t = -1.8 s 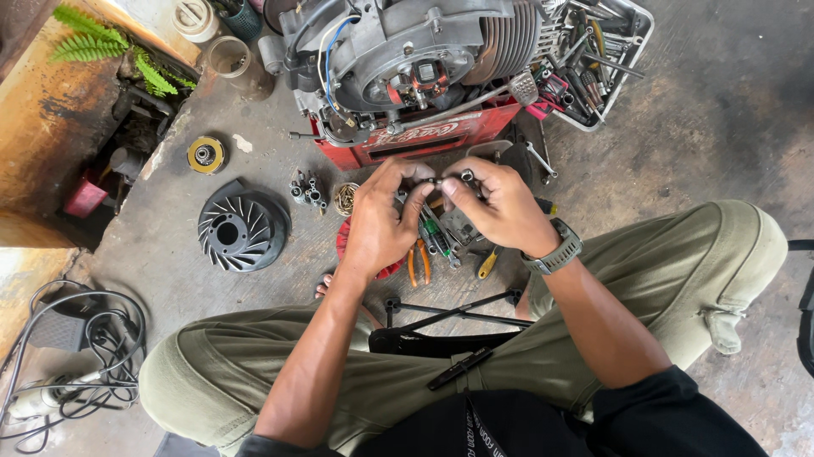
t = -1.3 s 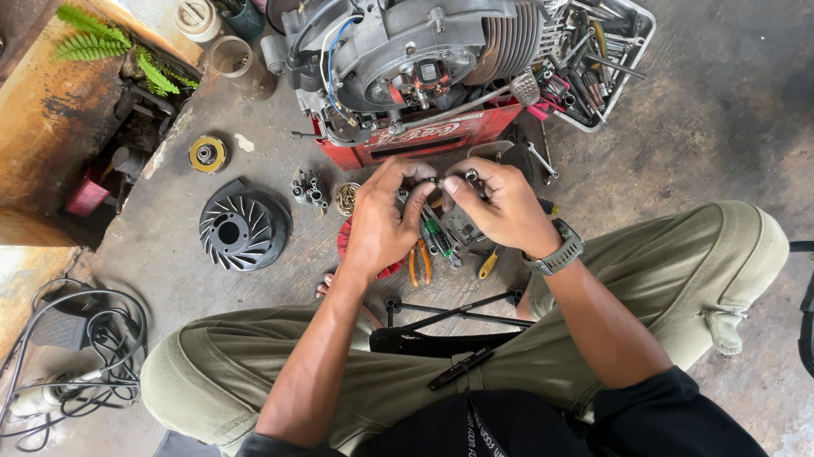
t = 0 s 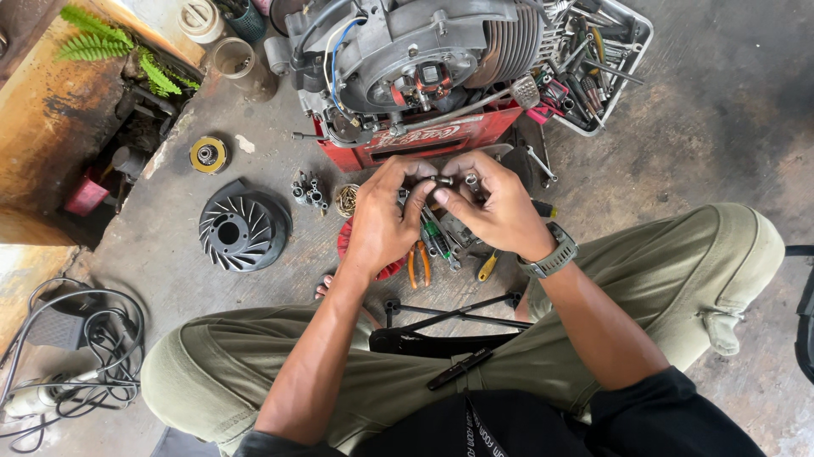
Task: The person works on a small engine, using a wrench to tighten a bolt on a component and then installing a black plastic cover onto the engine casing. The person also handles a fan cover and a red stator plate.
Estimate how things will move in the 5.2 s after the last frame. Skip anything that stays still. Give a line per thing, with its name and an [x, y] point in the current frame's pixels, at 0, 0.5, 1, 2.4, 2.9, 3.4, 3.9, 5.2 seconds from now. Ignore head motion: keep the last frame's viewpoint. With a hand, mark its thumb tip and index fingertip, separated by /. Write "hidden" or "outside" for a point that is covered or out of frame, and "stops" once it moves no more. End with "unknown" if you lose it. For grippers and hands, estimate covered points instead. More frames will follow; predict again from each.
small metal bolt: [439, 180] [437, 179] [440, 182] [433, 179] [413, 171] [384, 179] [385, 190] [367, 154]
metal socket wrench: [473, 184] [477, 181] [482, 182] [475, 182] [460, 169] hidden hidden [379, 245]
left hand: [431, 181]/[434, 173] [429, 179]/[432, 171] [437, 186]/[437, 176] [431, 187]/[434, 175] [399, 175]/[401, 168] [369, 182]/[371, 177] [375, 191]/[375, 185] [355, 152]/[360, 148]
right hand: [443, 190]/[441, 170] [449, 180]/[437, 182] [449, 179]/[443, 174] [445, 179]/[442, 173] [452, 171]/[433, 170] [389, 226]/[390, 224] [382, 223]/[384, 221] [373, 160]/[371, 152]

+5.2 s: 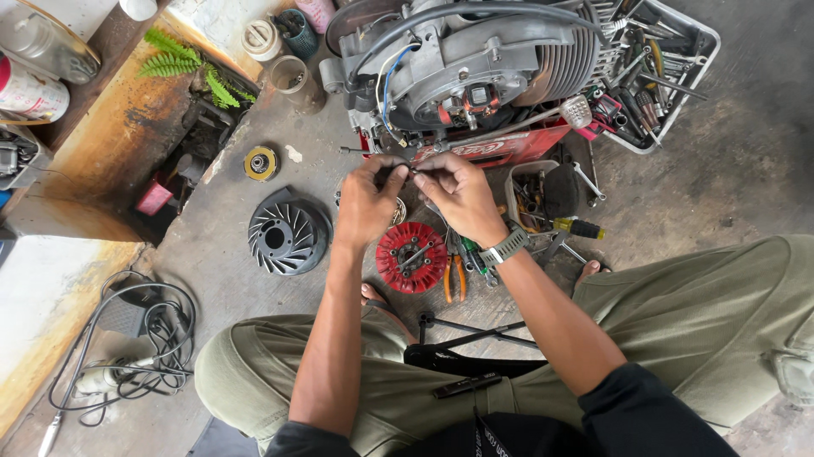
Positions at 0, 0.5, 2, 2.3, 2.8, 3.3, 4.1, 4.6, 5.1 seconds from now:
small metal bolt: [412, 171] [413, 152] hidden hidden [425, 108] hidden hidden hidden hidden
left hand: [401, 169]/[406, 165] [406, 155]/[409, 157] [338, 80]/[322, 72] [335, 72]/[329, 60] [355, 69]/[304, 86] [366, 97]/[337, 88] [381, 106]/[346, 77] [374, 107]/[347, 68] [371, 107]/[346, 65]
right hand: [418, 177]/[416, 169] [421, 162]/[419, 153] [417, 107]/[417, 100] [414, 107]/[417, 99] [426, 122]/[430, 114] [412, 139]/[412, 129] [401, 141]/[402, 130] stops

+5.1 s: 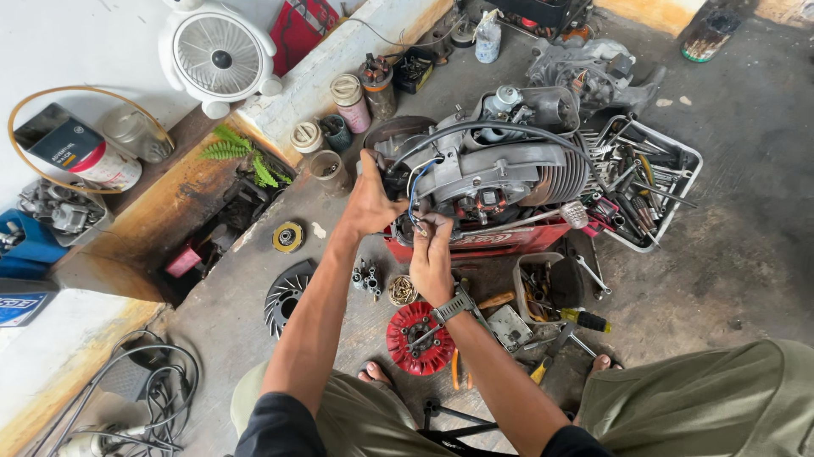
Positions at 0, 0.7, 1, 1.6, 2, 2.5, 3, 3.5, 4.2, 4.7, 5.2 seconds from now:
black ignition coil with cable: [396, 183] [396, 183] [396, 183] [396, 183] [396, 183] [396, 183] [396, 183] [396, 183] [396, 183] [389, 177] [385, 160]
left hand: [400, 197]/[384, 165] [425, 168]/[419, 156] [415, 179]/[409, 162] [423, 179]/[422, 160] [432, 177]/[426, 154] [435, 175]/[426, 158] [411, 154]/[394, 145] [335, 194]/[331, 197] [364, 192]/[368, 172] [400, 188]/[391, 175] [401, 167]/[391, 159]
right hand: [423, 224]/[423, 216] [425, 227]/[422, 222] [427, 229]/[425, 225] [425, 227]/[424, 224] [425, 227]/[424, 222] [432, 227]/[429, 225] [436, 223]/[434, 220] [446, 220]/[443, 219] [437, 211]/[433, 210] [429, 216]/[428, 214] [431, 218]/[428, 218]

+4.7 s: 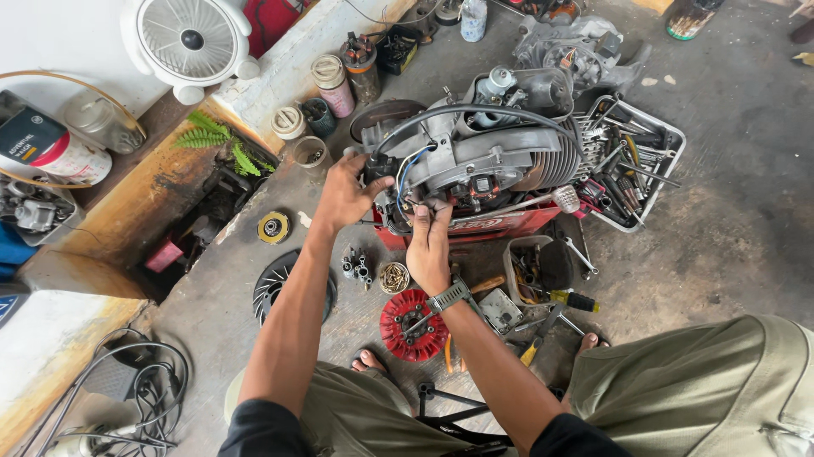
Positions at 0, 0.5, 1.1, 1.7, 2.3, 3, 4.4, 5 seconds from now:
black ignition coil with cable: [380, 168] [377, 150] [377, 147] [378, 148] [381, 159] [386, 165] stops
left hand: [392, 177]/[381, 164] [392, 157]/[381, 148] [391, 153]/[380, 150] [392, 154]/[379, 154] [398, 170]/[389, 159] [404, 178]/[396, 158] stops
right hand: [422, 207]/[421, 205] [425, 209]/[421, 208] [421, 208]/[419, 206] [423, 208]/[419, 206] [421, 209]/[420, 206] [421, 194]/[423, 186] [425, 183]/[433, 180] [414, 190]/[405, 194]

